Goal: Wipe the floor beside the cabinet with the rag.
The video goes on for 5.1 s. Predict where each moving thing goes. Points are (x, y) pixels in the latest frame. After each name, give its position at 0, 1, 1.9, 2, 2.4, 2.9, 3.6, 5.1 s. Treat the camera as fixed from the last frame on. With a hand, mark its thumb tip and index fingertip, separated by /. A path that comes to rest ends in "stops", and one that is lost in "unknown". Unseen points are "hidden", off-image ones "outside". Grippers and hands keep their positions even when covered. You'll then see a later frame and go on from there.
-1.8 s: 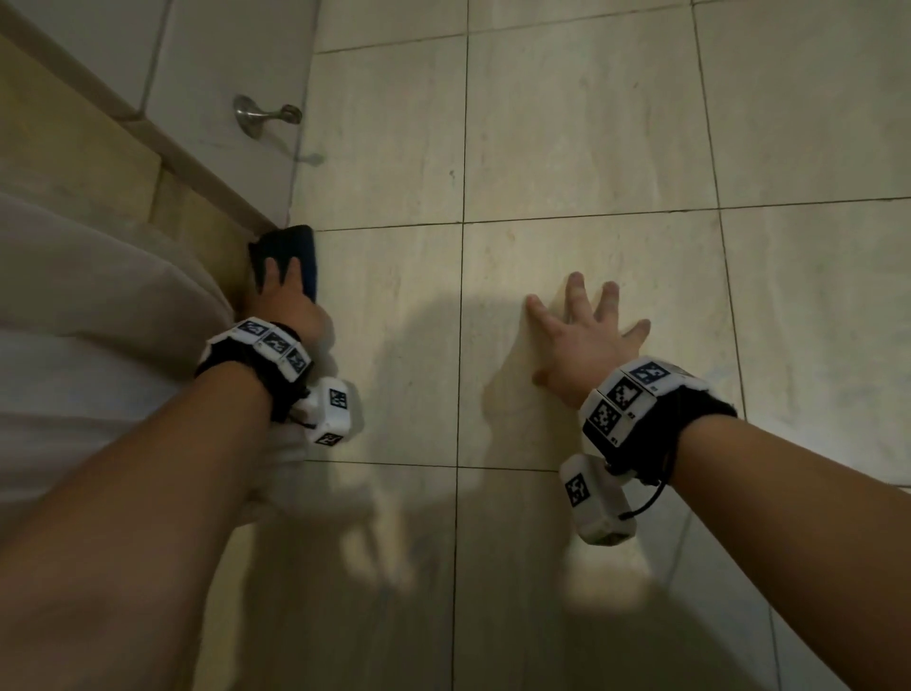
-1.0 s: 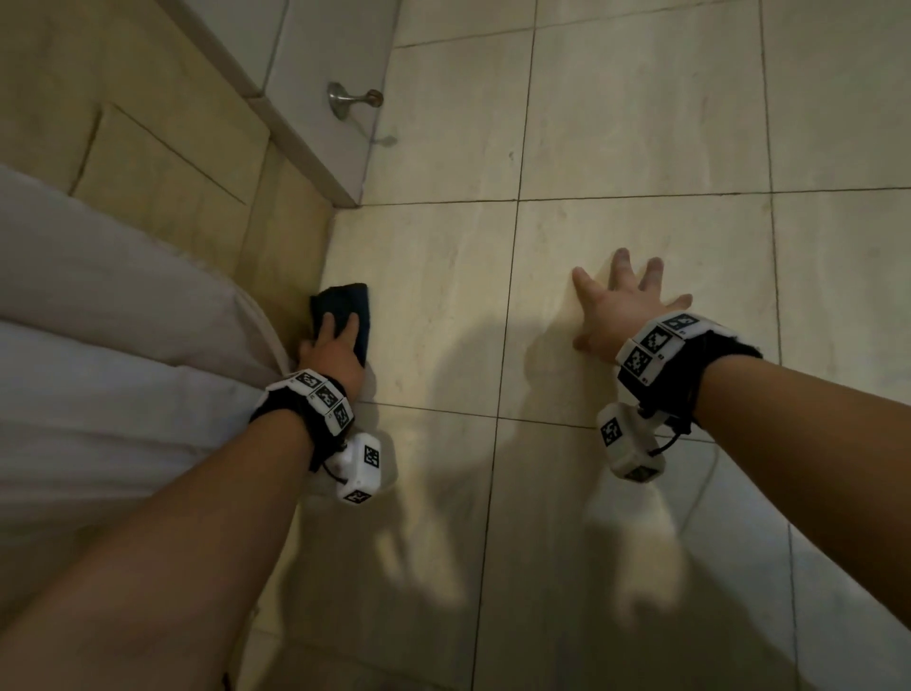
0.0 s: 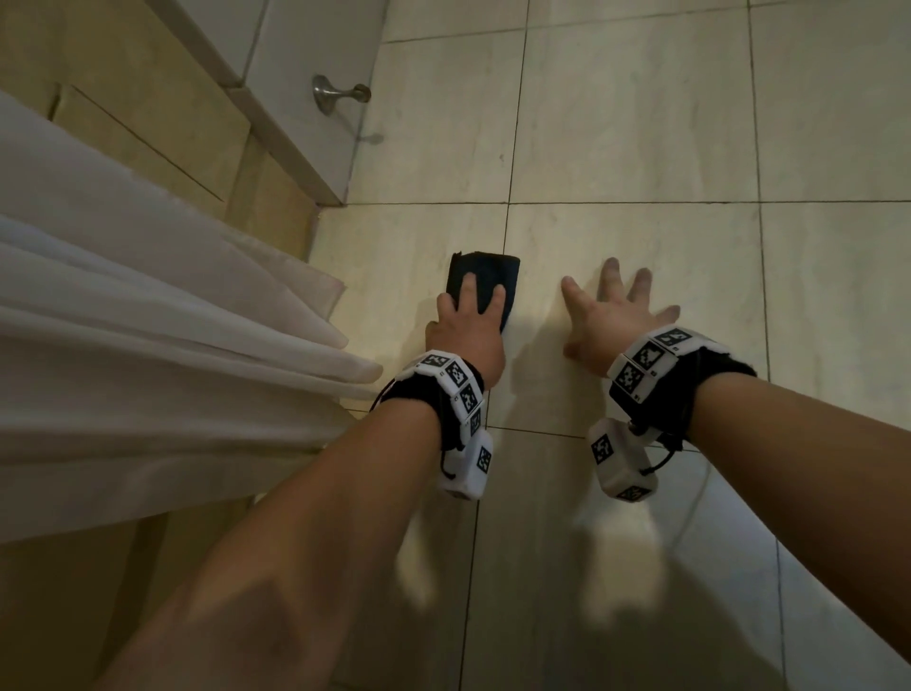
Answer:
dark blue folded rag: (481, 293) (332, 285) (445, 337) (458, 332) (481, 316) (506, 261) (541, 291) (568, 344)
left hand: (483, 350)/(497, 284) (349, 328)/(343, 277) (461, 379)/(466, 320) (471, 373)/(483, 315) (494, 346)/(494, 290) (519, 291)/(526, 238) (536, 324)/(566, 271) (591, 387)/(586, 315)
right hand: (573, 350)/(565, 282) (573, 349)/(566, 278) (725, 342)/(743, 280) (742, 346)/(759, 285) (741, 342)/(766, 296) (732, 339)/(767, 288) (732, 348)/(769, 289) (729, 347)/(768, 287)

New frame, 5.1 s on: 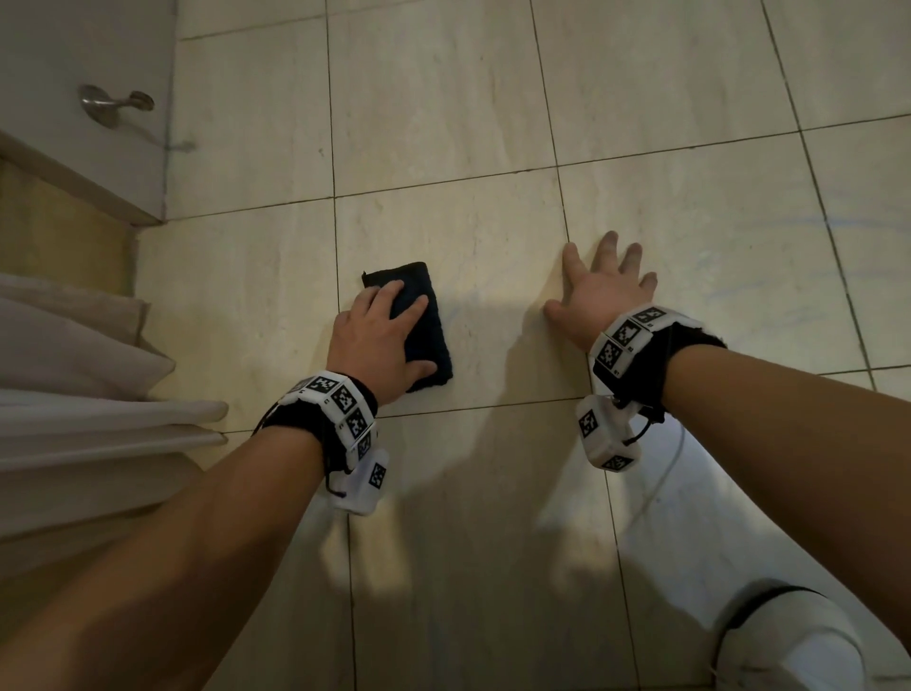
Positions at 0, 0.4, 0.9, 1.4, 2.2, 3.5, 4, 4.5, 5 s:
dark blue folded rag: (407, 326) (454, 285) (516, 267) (539, 331) (362, 338) (512, 217) (498, 216) (347, 274) (395, 340)
left hand: (434, 362)/(420, 295) (485, 318)/(466, 254) (536, 307)/(535, 238) (556, 375)/(558, 302) (368, 379)/(376, 305) (524, 259)/(532, 192) (514, 256)/(514, 187) (367, 317)/(354, 244) (413, 382)/(409, 308)
right hand: (547, 302)/(572, 242) (551, 291)/(572, 241) (560, 271)/(570, 244) (572, 268)/(571, 253) (586, 296)/(601, 259) (589, 289)/(603, 236) (587, 290)/(602, 236) (588, 291)/(602, 238) (588, 294)/(602, 246)

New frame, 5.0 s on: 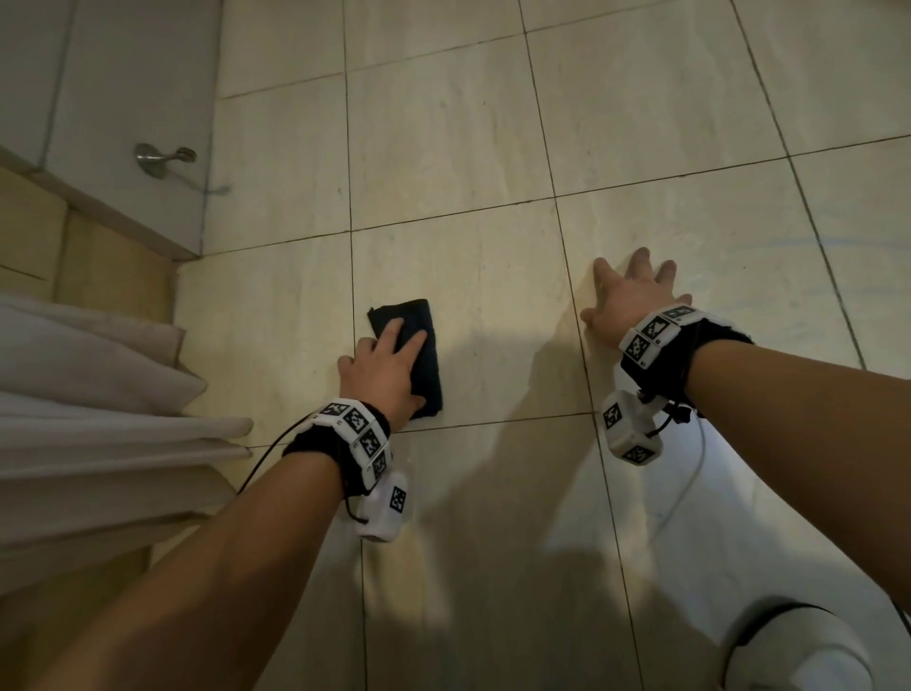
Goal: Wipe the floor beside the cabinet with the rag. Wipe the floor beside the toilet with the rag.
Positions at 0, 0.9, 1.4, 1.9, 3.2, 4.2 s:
dark blue folded rag: (406, 359) (528, 323) (527, 325) (534, 328) (681, 306) (643, 311)
left hand: (422, 398)/(418, 330) (547, 358)/(544, 291) (531, 311)/(500, 262) (535, 277)/(520, 271) (524, 291)/(517, 268) (472, 312)/(471, 278)
right hand: (587, 314)/(599, 268) (607, 321)/(602, 276) (647, 277)/(626, 262) (688, 297)/(673, 276) (677, 302)/(687, 293) (618, 324)/(638, 272)

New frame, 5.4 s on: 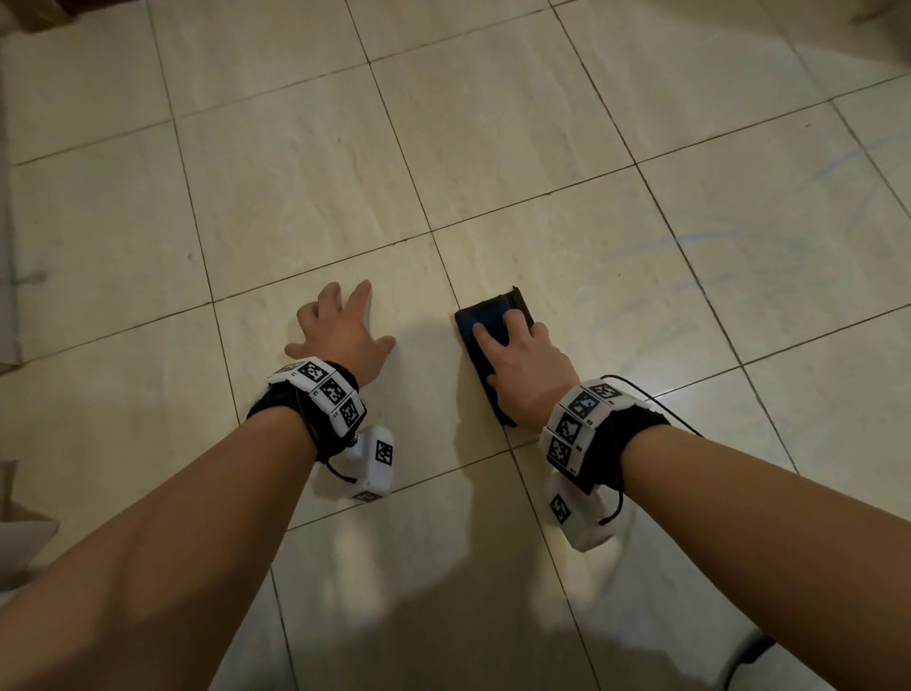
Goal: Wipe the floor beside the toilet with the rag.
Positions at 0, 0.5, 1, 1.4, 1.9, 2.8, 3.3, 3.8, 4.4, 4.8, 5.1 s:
dark blue folded rag: (501, 353) (468, 272) (625, 252) (658, 280) (640, 252) (483, 300) (515, 364) (653, 325) (650, 275) (473, 282) (477, 251)
left hand: (391, 337)/(363, 285) (392, 339)/(371, 290) (391, 338)/(369, 288) (391, 340)/(369, 288) (382, 334)/(371, 299) (387, 338)/(373, 308) (394, 341)/(370, 304) stops
right hand: (493, 375)/(480, 319) (461, 295)/(453, 240) (603, 259)/(615, 213) (667, 290)/(644, 254) (636, 253)/(629, 219) (483, 317)/(464, 272) (519, 390)/(499, 332) (650, 338)/(642, 288) (648, 281)/(639, 237) (478, 309)/(450, 263) (490, 280)/(460, 226)

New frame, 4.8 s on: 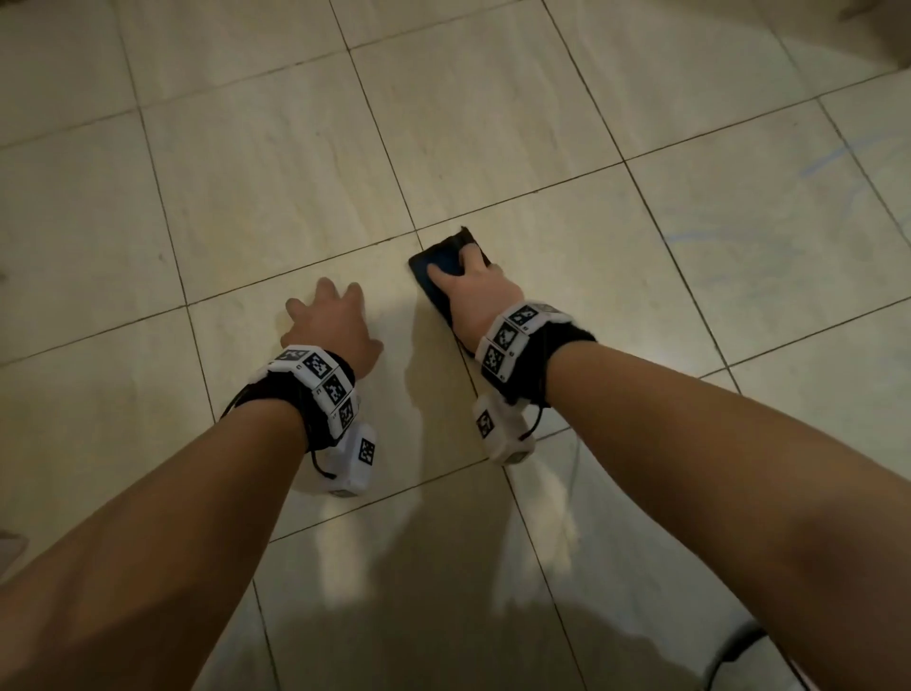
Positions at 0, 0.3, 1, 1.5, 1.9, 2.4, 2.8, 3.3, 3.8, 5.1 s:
dark blue folded rag: (458, 285) (463, 252) (639, 255) (632, 332) (478, 352) (631, 282) (636, 279) (648, 286) (645, 287) (719, 218)
left hand: (380, 345)/(353, 305) (378, 345)/(354, 305) (377, 345)/(352, 298) (378, 345)/(351, 294) (378, 342)/(353, 288) (374, 344)/(357, 312) (465, 299)/(439, 236) (530, 290)/(516, 238) (539, 280)/(525, 234) (545, 285)/(528, 234)
right hand: (464, 312)/(435, 265) (476, 282)/(445, 226) (645, 264)/(627, 218) (638, 353)/(615, 293) (486, 386)/(457, 331) (634, 302)/(616, 248) (627, 311)/(615, 254) (657, 327)/(636, 259) (659, 314)/(627, 252) (714, 233)/(703, 182)

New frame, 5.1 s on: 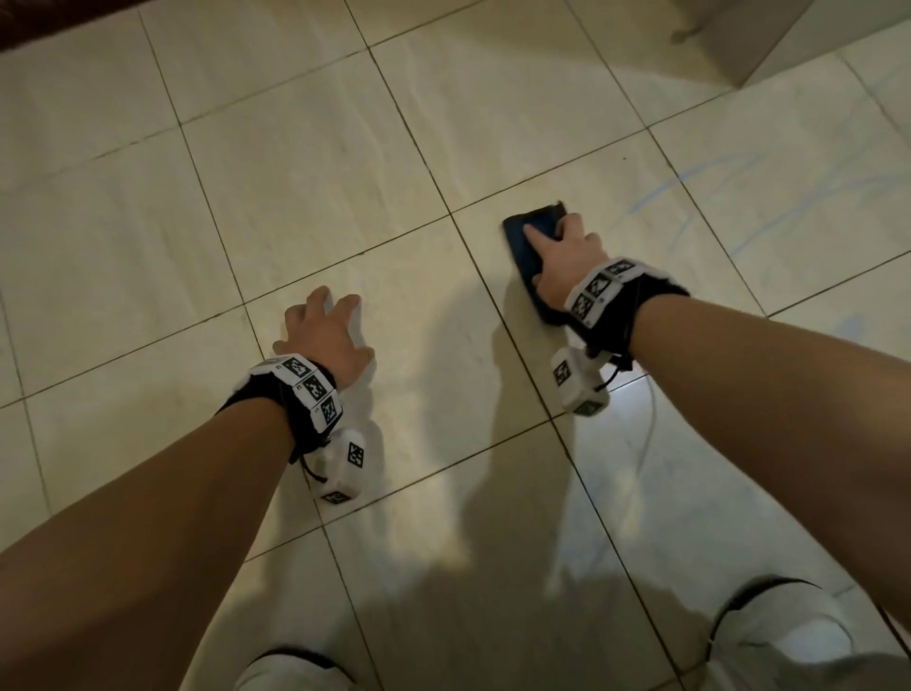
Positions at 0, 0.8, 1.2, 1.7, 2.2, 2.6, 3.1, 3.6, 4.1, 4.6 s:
dark blue folded rag: (544, 264) (527, 313) (491, 256) (487, 230) (603, 194) (677, 205) (572, 252) (507, 308) (624, 299) (647, 283)
left hand: (370, 348)/(354, 297) (387, 321)/(365, 276) (389, 320)/(369, 274) (382, 318)/(372, 282) (390, 316)/(369, 278) (388, 317)/(368, 281) (386, 321)/(369, 287) (381, 319)/(369, 289) (397, 315)/(404, 268) (398, 311)/(403, 267)
right hand: (539, 280)/(527, 228) (530, 335)/(507, 284) (495, 275)/(476, 224) (490, 248)/(474, 197) (591, 204)/(593, 155) (668, 211)/(669, 167) (568, 263)/(558, 216) (514, 336)/(491, 283) (622, 318)/(608, 264) (641, 297)/(636, 242)

